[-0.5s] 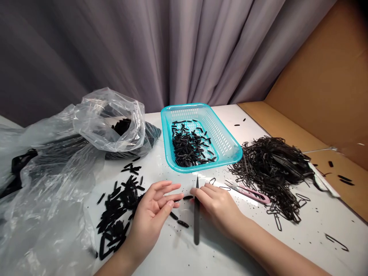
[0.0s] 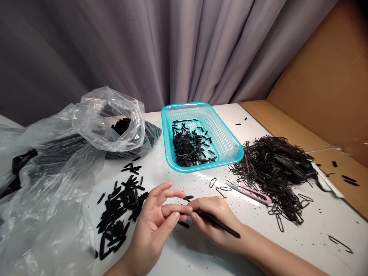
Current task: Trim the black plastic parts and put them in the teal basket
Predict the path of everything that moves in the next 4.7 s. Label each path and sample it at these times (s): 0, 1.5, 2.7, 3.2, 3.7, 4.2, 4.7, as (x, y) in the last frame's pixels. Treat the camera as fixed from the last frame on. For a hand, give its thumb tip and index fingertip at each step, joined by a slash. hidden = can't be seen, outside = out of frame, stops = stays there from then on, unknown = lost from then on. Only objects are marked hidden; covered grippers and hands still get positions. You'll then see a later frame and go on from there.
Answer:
black tweezers: (213, 220) (224, 210) (222, 202) (221, 201) (215, 191) stops
small black plastic part: hidden (179, 202) (180, 200) (181, 200) (183, 204) (187, 210) (183, 202)
left hand: (177, 209)/(172, 185) (180, 205)/(181, 201) (179, 202)/(179, 200) (179, 202)/(179, 200) (180, 204)/(182, 203) (183, 208)/(185, 209) (179, 203)/(181, 202)
right hand: (191, 216)/(185, 217) (203, 211)/(194, 206) (205, 204)/(196, 200) (204, 204)/(195, 202) (206, 189)/(197, 197) (205, 187)/(198, 198) (205, 190)/(201, 201)

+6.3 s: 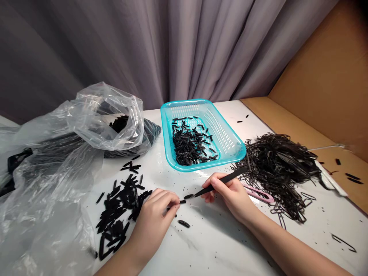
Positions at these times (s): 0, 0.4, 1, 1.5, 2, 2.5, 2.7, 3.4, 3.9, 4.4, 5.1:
black tweezers: (219, 182) (219, 183) (225, 192) (223, 226) (213, 244) (214, 235) (336, 146) (241, 202) (222, 201) (224, 205) (221, 201)
small black plastic part: (184, 223) (182, 214) (178, 203) (182, 206) (189, 223) (193, 214) (293, 134) hidden hidden hidden hidden
small black plastic part: hidden hidden hidden hidden hidden (169, 219) (169, 219) (173, 213) (179, 211) stops
left hand: (175, 204)/(181, 209) (184, 220)/(191, 226) (178, 201)/(181, 196) (184, 213)/(185, 200) (186, 225)/(184, 200) (173, 210)/(176, 199) (165, 207)/(172, 207) (171, 209)/(169, 216) (180, 208)/(178, 209) stops
right hand: (210, 178)/(205, 188) (212, 176)/(207, 185) (211, 197)/(206, 191) (212, 207)/(195, 206) (202, 220)/(195, 220) (208, 213)/(201, 216) (286, 145)/(308, 134) (270, 187)/(229, 207) (203, 208)/(199, 199) (199, 212)/(194, 207) (198, 209)/(194, 208)

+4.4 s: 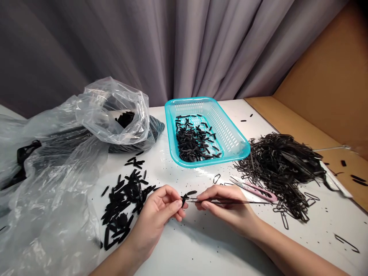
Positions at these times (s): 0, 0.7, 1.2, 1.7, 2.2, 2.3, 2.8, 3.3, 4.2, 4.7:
black tweezers: (228, 201) (225, 197) (220, 190) (225, 197) (228, 201) (228, 201) (224, 196) (226, 200) (220, 192) (216, 206)
small black plastic part: (183, 201) (184, 203) (189, 207) (186, 203) (186, 202) (185, 202) (188, 204) (187, 202) (189, 206) (189, 207)
left hand: (184, 200)/(180, 203) (185, 202)/(181, 204) (189, 207)/(184, 208) (187, 201)/(181, 204) (187, 201)/(180, 205) (186, 202)/(180, 206) (188, 203)/(182, 206) (188, 202)/(181, 204) (188, 204)/(183, 207) (190, 205)/(185, 206)
right hand: (203, 206)/(198, 202) (202, 204)/(198, 203) (205, 199)/(202, 201) (206, 205)/(201, 203) (205, 207)/(200, 203) (205, 208)/(200, 204) (205, 204)/(201, 205) (205, 209)/(201, 205) (203, 202)/(200, 204) (201, 225)/(198, 225)

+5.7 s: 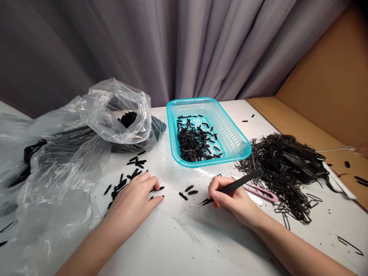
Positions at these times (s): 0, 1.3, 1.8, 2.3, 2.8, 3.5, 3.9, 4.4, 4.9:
black tweezers: (230, 188) (231, 205) (229, 202) (219, 188) (214, 192) (226, 195) (225, 194) (216, 188) (215, 189)
small black plastic part: (152, 199) (186, 202) (186, 203) (187, 205) (189, 208) (188, 204) (188, 205) (189, 210) (191, 214)
left hand: (160, 194)/(157, 194) (188, 202)/(187, 195) (190, 205)/(189, 198) (191, 208)/(190, 201) (193, 210)/(194, 204) (191, 207)/(191, 199) (192, 208)/(192, 200) (193, 213)/(194, 206) (194, 216)/(197, 210)
right hand: (209, 193)/(214, 201) (207, 209)/(201, 205) (205, 207)/(200, 204) (203, 195)/(202, 199) (202, 201)/(201, 204) (205, 200)/(203, 202) (204, 201)/(202, 203) (204, 195)/(203, 199) (204, 198)/(204, 201)

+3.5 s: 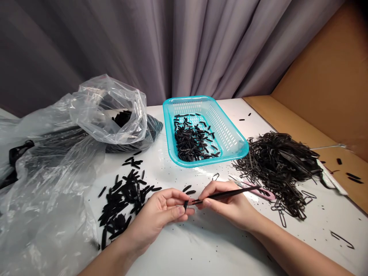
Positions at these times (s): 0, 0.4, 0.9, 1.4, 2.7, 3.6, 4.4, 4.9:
black tweezers: (224, 195) (223, 194) (214, 188) (213, 189) (226, 200) (220, 194) (218, 195) (228, 198)
small black plastic part: (186, 205) (185, 206) (187, 211) (189, 215) (187, 209) (188, 212) (190, 216) (189, 211)
left hand: (189, 209)/(188, 200) (190, 209)/(190, 201) (191, 215)/(191, 207) (192, 217)/(195, 210) (192, 218)/(194, 205) (191, 220)/(193, 207) (193, 222)/(195, 212) (192, 218)/(191, 208)
right hand: (203, 201)/(201, 203) (202, 202)/(200, 204) (202, 195)/(201, 199) (202, 199)/(202, 202) (204, 208)/(204, 210) (203, 203)/(202, 206) (206, 206)/(209, 208) (206, 208)/(207, 209)

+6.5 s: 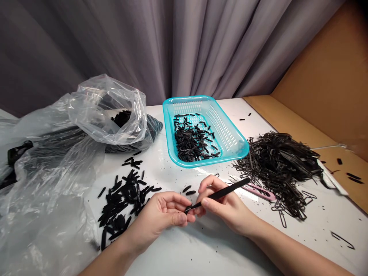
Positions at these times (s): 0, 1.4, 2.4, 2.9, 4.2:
black tweezers: (219, 194) (242, 225) (239, 213) (251, 222) (241, 219)
small black plastic part: (187, 209) (184, 200) (179, 189) stops
small black plastic part: (156, 189) (156, 189) (158, 189) (183, 206) (186, 206)
left hand: (191, 218)/(190, 206) (186, 206)/(181, 202) (159, 189)/(166, 191) (183, 204)/(188, 199) (188, 210)/(189, 199)
right hand: (203, 201)/(202, 194) (210, 203)/(209, 203) (211, 199)/(209, 198) (216, 217)/(215, 212) (209, 222)/(204, 216)

